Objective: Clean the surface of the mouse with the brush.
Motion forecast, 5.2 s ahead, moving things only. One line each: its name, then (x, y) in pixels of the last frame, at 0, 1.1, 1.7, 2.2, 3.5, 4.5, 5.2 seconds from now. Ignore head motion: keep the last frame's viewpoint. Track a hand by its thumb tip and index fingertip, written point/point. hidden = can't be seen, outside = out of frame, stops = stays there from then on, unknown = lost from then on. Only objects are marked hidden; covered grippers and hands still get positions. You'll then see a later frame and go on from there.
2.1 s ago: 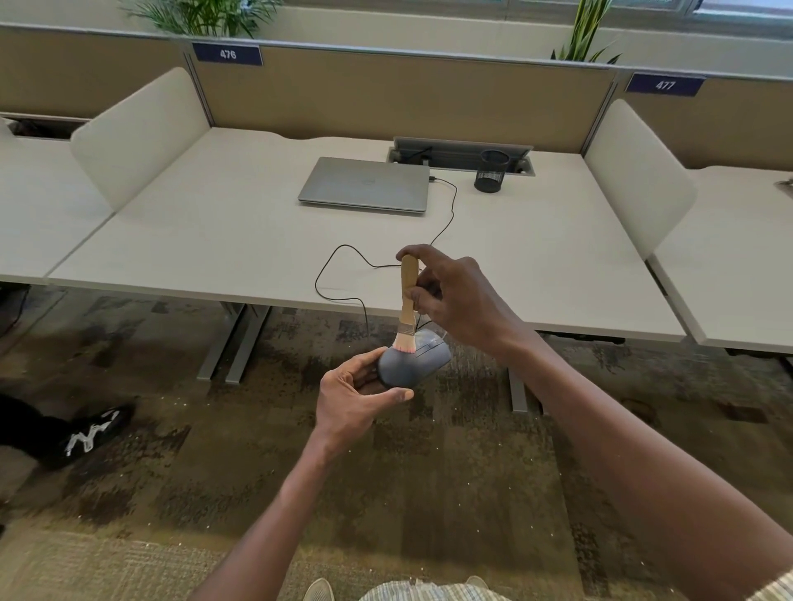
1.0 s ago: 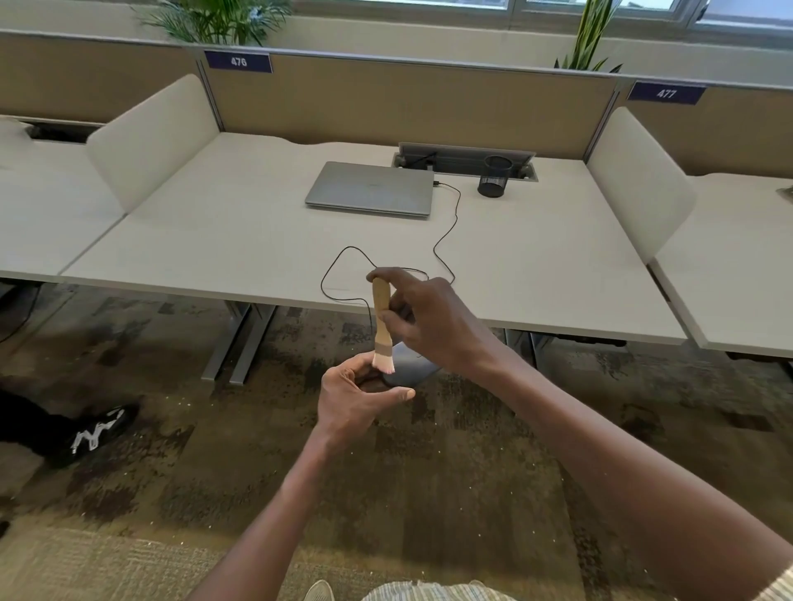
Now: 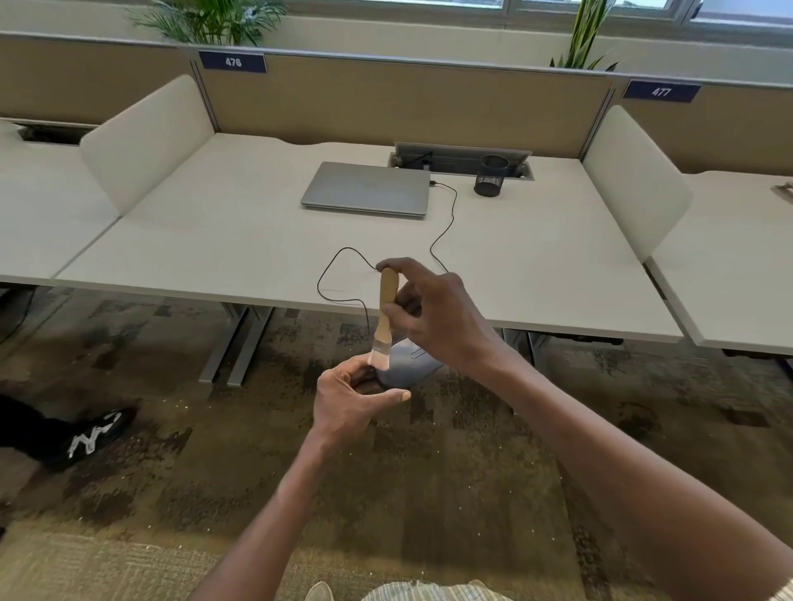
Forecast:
gray-blue wired computer mouse: (408, 366) (410, 361) (416, 370) (417, 372) (415, 379) (410, 379) (409, 381)
small wooden-handled brush: (385, 318) (394, 302) (395, 308) (411, 312) (428, 316) (458, 313) (458, 319)
left hand: (404, 398)/(388, 364) (404, 397)/(380, 352) (405, 411)/(385, 363) (403, 410)/(385, 361) (403, 418)/(384, 368) (398, 421)/(379, 369) (392, 425)/(377, 371)
right hand: (388, 303)/(381, 263) (398, 287)/(392, 244) (399, 289)/(387, 253) (416, 298)/(405, 261) (437, 304)/(436, 271) (467, 301)/(469, 269) (471, 305)/(461, 280)

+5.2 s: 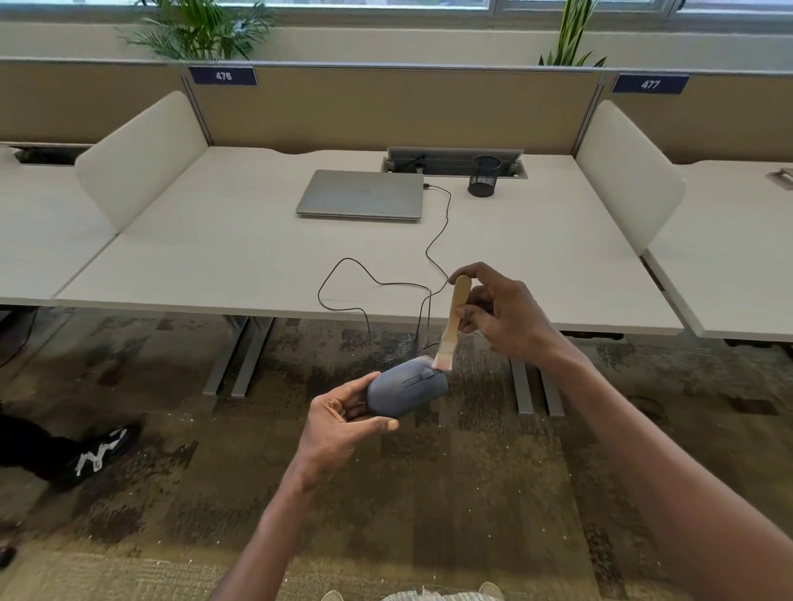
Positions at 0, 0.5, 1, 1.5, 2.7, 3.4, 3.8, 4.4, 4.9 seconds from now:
gray-blue wired computer mouse: (408, 387) (408, 392) (409, 392) (410, 394) (407, 382) (404, 374) (400, 373) (396, 375) (390, 378)
small wooden-handled brush: (454, 322) (449, 314) (435, 314) (440, 312) (429, 303) (438, 312) (439, 315) (455, 312) (472, 300)
left hand: (393, 431)/(376, 377) (393, 437)/(379, 381) (393, 436)/(378, 381) (394, 439)/(380, 383) (393, 425)/(381, 371) (397, 414)/(377, 364) (384, 419)/(373, 367) (381, 425)/(368, 371) (386, 426)/(364, 372)
right hand: (466, 308)/(455, 283) (474, 301)/(455, 276) (452, 300)/(439, 272) (446, 296)/(449, 259) (438, 288)/(439, 252) (452, 297)/(443, 267) (453, 299)/(442, 268) (465, 301)/(467, 275) (482, 293)/(487, 277)

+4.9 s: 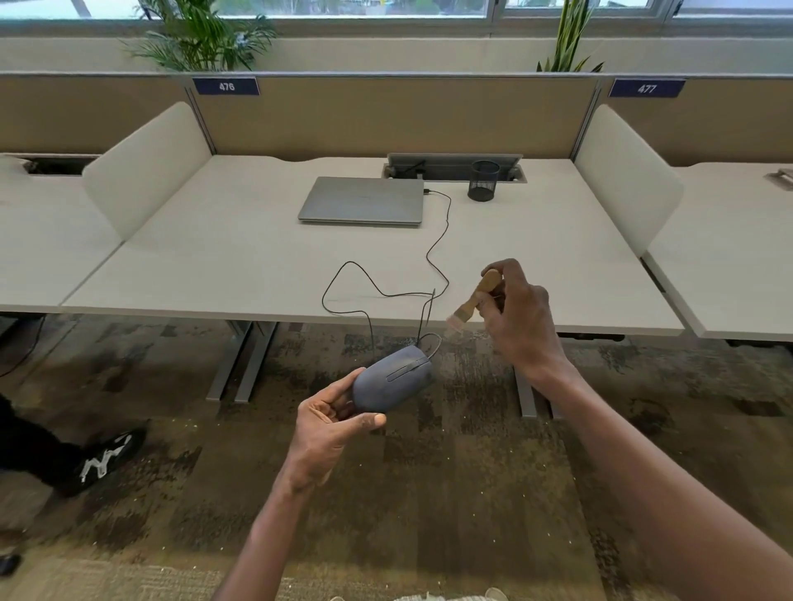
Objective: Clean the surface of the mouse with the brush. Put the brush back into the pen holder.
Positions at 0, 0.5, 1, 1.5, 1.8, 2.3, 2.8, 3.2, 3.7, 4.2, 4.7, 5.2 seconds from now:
gray-blue wired computer mouse: (392, 379) (381, 373) (395, 380) (378, 365) (375, 357) (367, 351) (365, 350) (369, 342) (440, 319) (482, 262) (466, 213) (473, 216)
small wooden-handled brush: (472, 301) (461, 331) (437, 307) (439, 331) (437, 322) (398, 344) (390, 371) (449, 332) (550, 310) (588, 238) (555, 175) (533, 141)
left hand: (388, 426)/(367, 373) (373, 422)/(353, 370) (389, 427)/(367, 374) (381, 408)/(352, 363) (373, 402)/(352, 359) (374, 393)/(344, 352) (368, 388)/(338, 353) (375, 380)/(342, 349) (463, 350)/(411, 334) (502, 281)/(460, 275) (480, 229)/(452, 220) (487, 228)/(461, 225)
right hand: (481, 294)/(487, 279) (469, 317)/(470, 307) (462, 298)/(448, 289) (462, 325)/(449, 322) (463, 318)/(448, 311) (413, 344)/(402, 337) (413, 368)/(394, 367) (468, 336)/(451, 331) (571, 315)/(555, 305) (603, 238)/(596, 232) (567, 174)/(560, 170) (541, 139)/(538, 137)

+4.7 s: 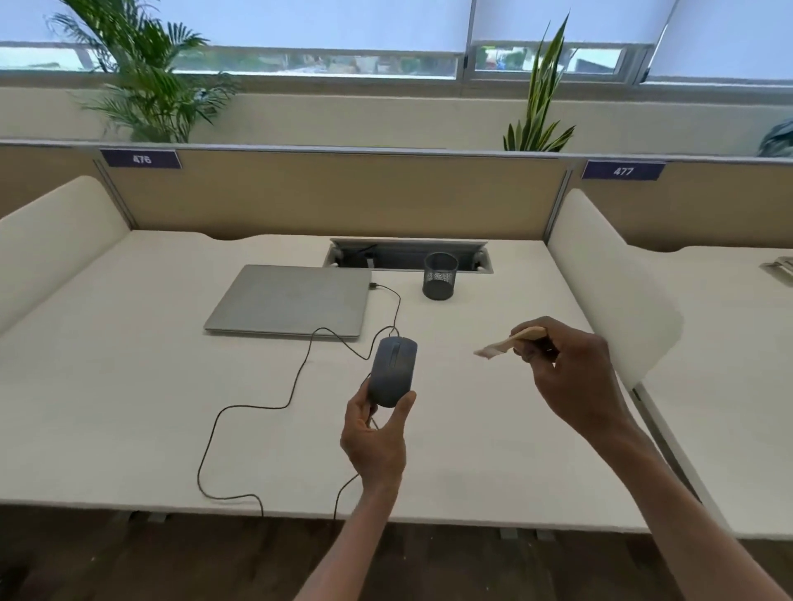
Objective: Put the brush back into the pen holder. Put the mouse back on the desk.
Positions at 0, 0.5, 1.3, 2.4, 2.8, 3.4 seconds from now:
gray-blue wired computer mouse: (393, 371) (413, 351) (420, 341) (422, 342) (428, 361) (432, 378)
small wooden-handled brush: (509, 342) (485, 267) (444, 256) (444, 264) stops
left hand: (411, 396)/(374, 379) (431, 371)/(398, 363) (437, 362)/(407, 351) (439, 361)/(410, 351) (447, 380)/(417, 370) (453, 392)/(426, 387)
right hand: (527, 343)/(516, 340) (496, 265)/(491, 264) (458, 246)/(443, 236) (455, 296)/(453, 309) (447, 362)/(439, 367) (447, 381)/(444, 390)

